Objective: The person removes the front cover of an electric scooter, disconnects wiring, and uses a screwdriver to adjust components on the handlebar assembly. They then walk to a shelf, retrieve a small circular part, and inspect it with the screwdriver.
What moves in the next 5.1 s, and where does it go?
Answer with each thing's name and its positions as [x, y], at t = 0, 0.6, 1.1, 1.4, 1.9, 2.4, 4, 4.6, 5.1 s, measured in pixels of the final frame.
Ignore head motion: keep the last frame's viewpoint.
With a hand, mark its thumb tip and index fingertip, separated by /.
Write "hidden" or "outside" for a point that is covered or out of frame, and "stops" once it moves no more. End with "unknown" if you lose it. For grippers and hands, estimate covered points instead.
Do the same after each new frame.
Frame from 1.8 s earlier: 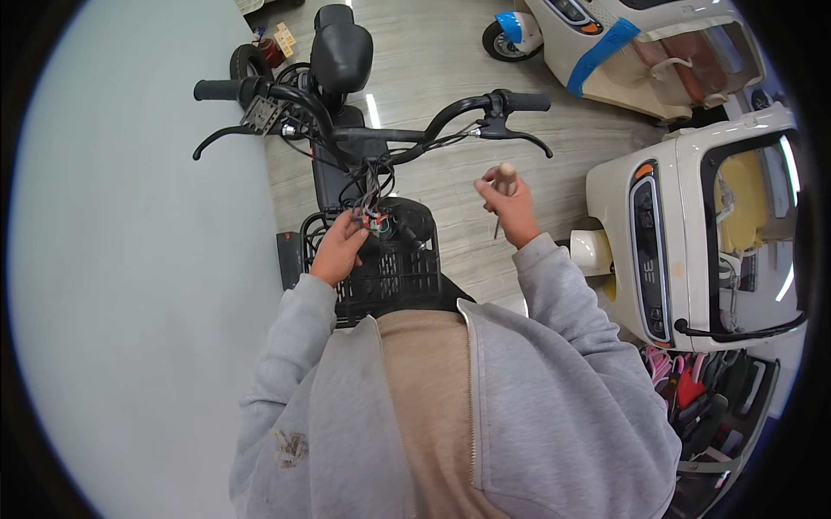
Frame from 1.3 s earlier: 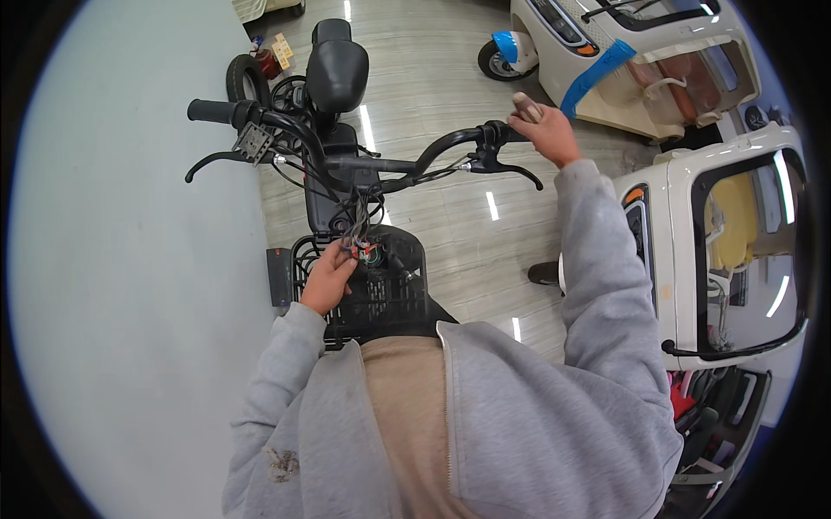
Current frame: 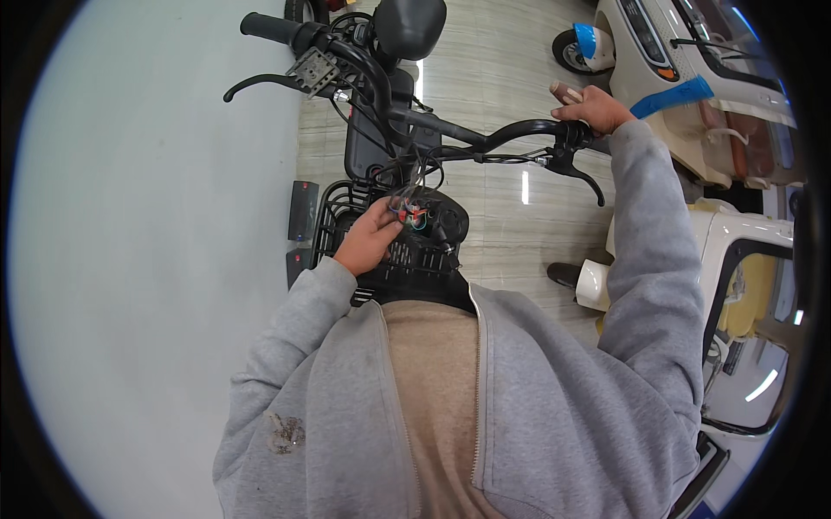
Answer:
wooden-handled screwdriver: [569, 96] [572, 98] [570, 96] [570, 96] [570, 96] [527, 153] [418, 194] [449, 187] [512, 248]
scooter wire bundle with connectors: [409, 210] [409, 208] [410, 208] [409, 204] [411, 204] [411, 201] [407, 197] [415, 196] [420, 196]
left hand: [399, 225]/[402, 200] [402, 224]/[405, 199] [402, 223]/[404, 197] [401, 221]/[404, 194] [380, 201]/[388, 197] [392, 192]/[398, 205] [403, 207]/[399, 205] [397, 204]/[397, 201] [325, 254]/[329, 243]
right hand: [556, 114]/[577, 122] [558, 115]/[576, 125] [557, 113]/[574, 122] [557, 113]/[574, 121] [558, 113]/[576, 121] [503, 165]/[511, 152] [404, 206]/[418, 201] [428, 201]/[438, 197] [485, 246]/[490, 244]

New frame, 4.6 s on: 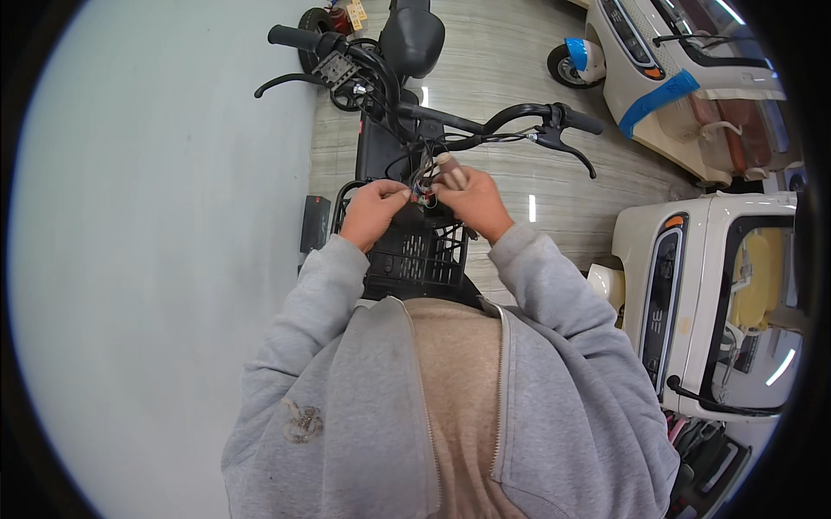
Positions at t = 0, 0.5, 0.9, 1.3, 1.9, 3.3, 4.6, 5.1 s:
wooden-handled screwdriver: [453, 175] [514, 228] [473, 255] [494, 294] [465, 422] outside outside outside
left hand: [407, 191]/[407, 190] [339, 245]/[343, 235] [344, 286]/[344, 271] [382, 341]/[394, 320] [418, 439]/[432, 413] outside outside outside
right hand: [434, 187]/[444, 186] [489, 227]/[494, 227] [455, 269]/[461, 255] [480, 315]/[487, 296] [460, 427]/[451, 431] outside outside outside

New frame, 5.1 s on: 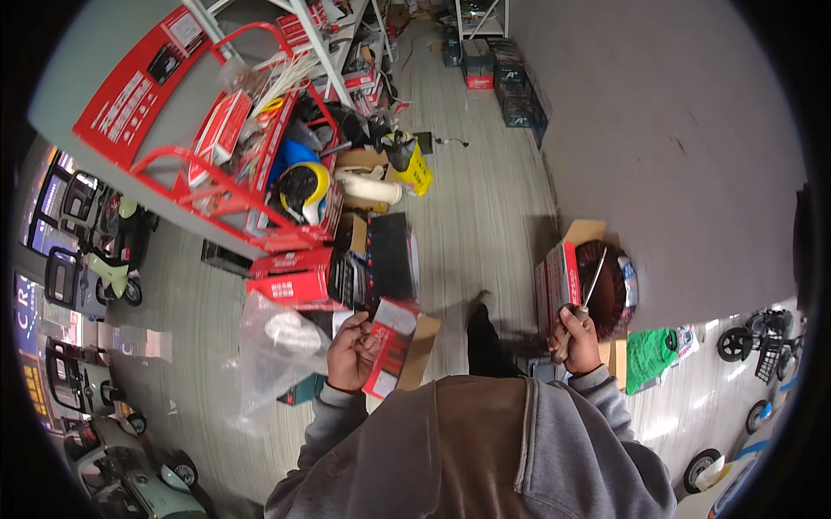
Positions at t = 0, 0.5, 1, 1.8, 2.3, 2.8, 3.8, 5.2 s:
wooden-handled screwdriver: [580, 311] [550, 117] [505, 29] outside outside outside outside [424, 8]
left hand: [355, 330]/[362, 317] [389, 176]/[389, 164] [400, 52]/[402, 43] [388, 8]/[394, 10] outside outside outside [346, 29]/[342, 32]
right hand: [564, 309]/[563, 318] [534, 117]/[534, 126] [495, 30]/[495, 36] outside outside outside outside [427, 8]/[425, 8]

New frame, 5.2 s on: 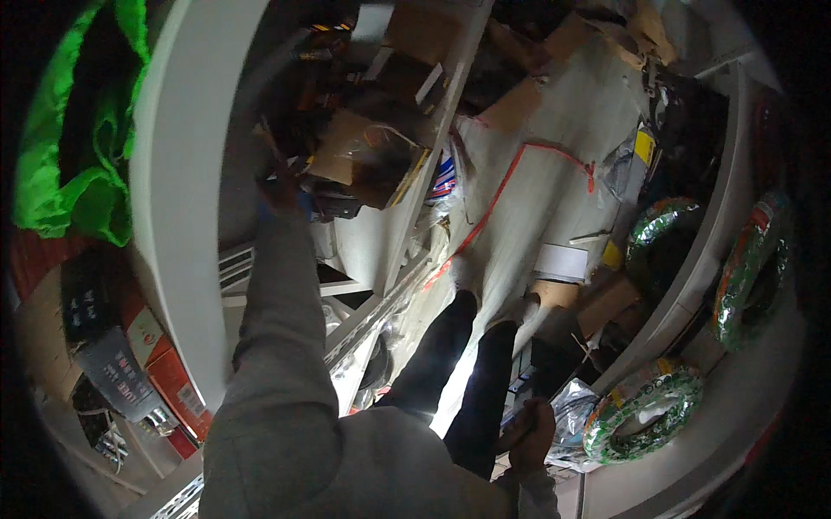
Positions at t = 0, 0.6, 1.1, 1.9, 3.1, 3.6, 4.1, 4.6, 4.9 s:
wooden-handled screwdriver: [522, 418] [520, 419] [546, 419] outside hidden hidden [433, 338] [441, 367] [178, 415]
small dark cardboard box: [270, 145] [278, 148] [298, 230] outside [437, 343] [384, 260] [357, 263] [357, 263] hidden
left hand: [279, 161]/[271, 166] [274, 157]/[271, 164] [287, 231]/[287, 223] [290, 495]/[312, 480] [305, 452]/[314, 458] [324, 445]/[334, 454] [355, 457]/[362, 456] [322, 490]/[327, 482] [260, 506]/[276, 503]
right hand: [537, 410]/[526, 411] [534, 402]/[518, 406] [518, 421]/[523, 400] outside/[416, 484] [468, 336]/[466, 334] [383, 266]/[394, 265] [436, 301]/[435, 302] [437, 339]/[434, 347] [182, 420]/[172, 398]

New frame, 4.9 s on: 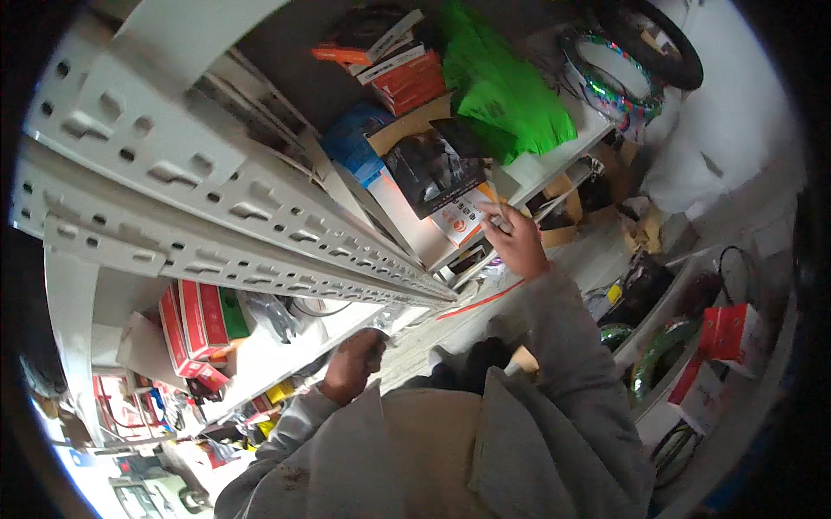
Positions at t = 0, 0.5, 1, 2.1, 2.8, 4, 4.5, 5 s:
wooden-handled screwdriver: [503, 221] [450, 145] [439, 150] [477, 287] [481, 275] [481, 253] [472, 262] [429, 289]
round black horn: hidden hidden hidden [449, 308] [442, 303] [387, 316] [387, 319] [370, 327]
small clear plastic bag: hidden hidden hidden [445, 306] [438, 303] [472, 291] [465, 299] [450, 327]
left hand: [378, 342]/[386, 348] [372, 336]/[388, 342] [378, 349]/[393, 351] [409, 320]/[420, 320] [417, 320]/[426, 319] [377, 335]/[387, 329] stops
right hand: [484, 226]/[483, 216] [457, 163]/[461, 153] [443, 164]/[445, 160] [460, 314]/[463, 304] [458, 298]/[462, 293] [475, 270]/[462, 264] [467, 279]/[455, 276] [421, 307]/[422, 307]

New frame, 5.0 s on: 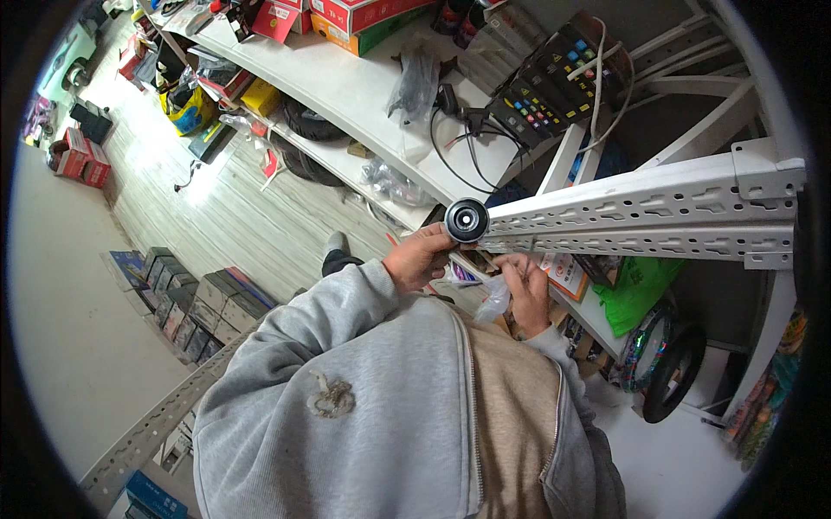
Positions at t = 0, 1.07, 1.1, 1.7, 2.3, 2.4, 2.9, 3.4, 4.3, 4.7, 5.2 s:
wooden-handled screwdriver: [526, 272] [493, 236] [493, 236] [498, 235] stops
round black horn: [466, 221] [452, 232] [453, 232] [456, 231] stops
small clear plastic bag: [493, 301] [475, 281] stops
left hand: [457, 235]/[466, 237] [466, 253]/[461, 257] [466, 253]/[461, 257] [470, 251]/[464, 256] [469, 256]/[470, 258] stops
right hand: [505, 269]/[499, 267] [474, 235]/[474, 251] [474, 235]/[474, 251] [479, 233]/[482, 253] [480, 238]/[482, 253] [481, 238]/[483, 254] [484, 239]/[486, 257] [484, 239]/[486, 256] stops

